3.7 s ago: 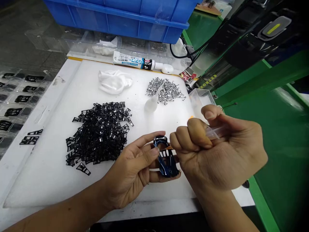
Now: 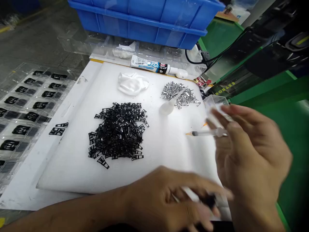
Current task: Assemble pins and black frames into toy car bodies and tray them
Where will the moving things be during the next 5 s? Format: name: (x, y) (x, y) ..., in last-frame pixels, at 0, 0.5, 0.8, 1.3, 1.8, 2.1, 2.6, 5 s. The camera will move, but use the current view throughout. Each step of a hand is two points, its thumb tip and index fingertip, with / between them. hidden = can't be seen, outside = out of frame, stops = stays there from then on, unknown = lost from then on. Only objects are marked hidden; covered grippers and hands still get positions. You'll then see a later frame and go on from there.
dark blue toy car body: (207, 203) (213, 210) (219, 216) (184, 158) (183, 155) (190, 157) (208, 185) hidden
small black window frame: (138, 157) (135, 156) (152, 157) (189, 160) (186, 157) (193, 158) (211, 184) hidden
right hand: (241, 132)/(267, 113) (148, 159)/(136, 160) unknown

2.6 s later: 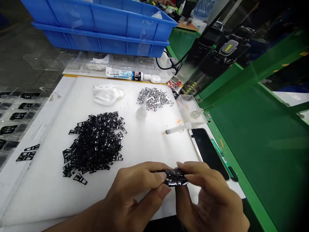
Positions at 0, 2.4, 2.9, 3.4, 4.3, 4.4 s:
dark blue toy car body: hidden hidden hidden (82, 222) (146, 153) (145, 152)
small silver pin: hidden (164, 107) hidden hidden (155, 138) (152, 136)
right hand: (180, 177)/(185, 178) (163, 107)/(166, 105) (161, 113)/(163, 108) (162, 114)/(164, 109) (166, 143)/(163, 139) (160, 144)/(158, 139)

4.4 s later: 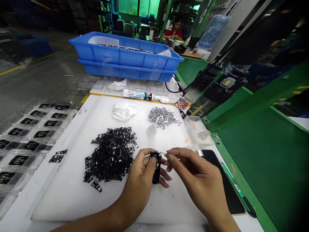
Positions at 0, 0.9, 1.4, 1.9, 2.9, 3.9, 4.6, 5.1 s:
dark blue toy car body: (155, 168) (154, 172) (151, 166) (151, 167) (150, 166) (158, 175) (155, 168) (154, 167)
white glue bottle with long nozzle: (152, 130) (152, 130) (169, 144) (203, 173) hidden (160, 125) (146, 127) (146, 127)
thin metal rod: hidden hidden hidden hidden hidden hidden (207, 134) (199, 140)
small silver pin: (163, 153) (155, 158) hidden hidden hidden hidden hidden hidden
left hand: (159, 155)/(159, 154) (155, 155)/(157, 162) (156, 159)/(156, 165) (157, 160)/(158, 166) (155, 161)/(156, 166) (164, 171)/(165, 176) (162, 165)/(160, 172) (161, 163)/(160, 170)
right hand: (169, 161)/(167, 157) (162, 143)/(167, 129) unknown

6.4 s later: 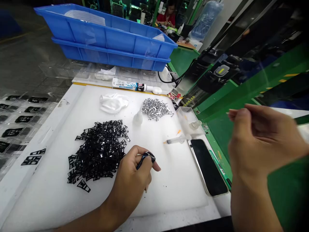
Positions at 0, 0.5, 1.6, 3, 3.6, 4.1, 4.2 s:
dark blue toy car body: (145, 159) (146, 159) (157, 160) (156, 160) (153, 156) (155, 159) (154, 159)
clear syringe with orange tip: (176, 140) (176, 140) (193, 143) (187, 145) (185, 129) (196, 147) (195, 148)
left hand: (153, 154)/(152, 161) (151, 154)/(151, 162) (151, 149)/(155, 138) (150, 150)/(155, 139) (148, 146)/(151, 137) (149, 149)/(155, 138) (149, 149)/(155, 139)

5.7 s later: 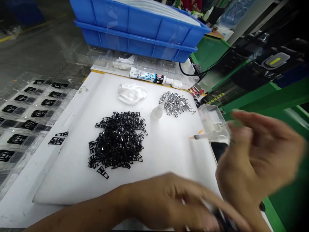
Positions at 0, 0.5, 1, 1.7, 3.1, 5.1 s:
dark blue toy car body: (223, 219) (198, 185) (181, 162) (181, 159) (198, 180) hidden
small black window frame: (144, 131) (145, 129) (157, 140) (181, 160) (200, 179) hidden
right hand: (240, 126)/(257, 118) (150, 133)/(147, 137) unknown

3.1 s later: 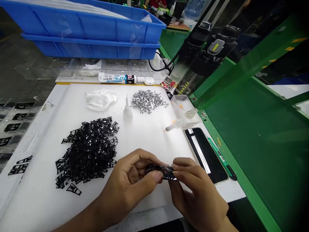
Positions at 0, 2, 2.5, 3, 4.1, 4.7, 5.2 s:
dark blue toy car body: hidden hidden hidden hidden (147, 161) (146, 169) (143, 168)
small silver pin: hidden hidden hidden hidden (177, 93) (145, 150) hidden
left hand: (163, 174)/(164, 167) (146, 208)/(143, 212) outside (46, 105)/(43, 103) (153, 155)/(150, 142) (147, 151)/(154, 152) (144, 148)/(151, 153)

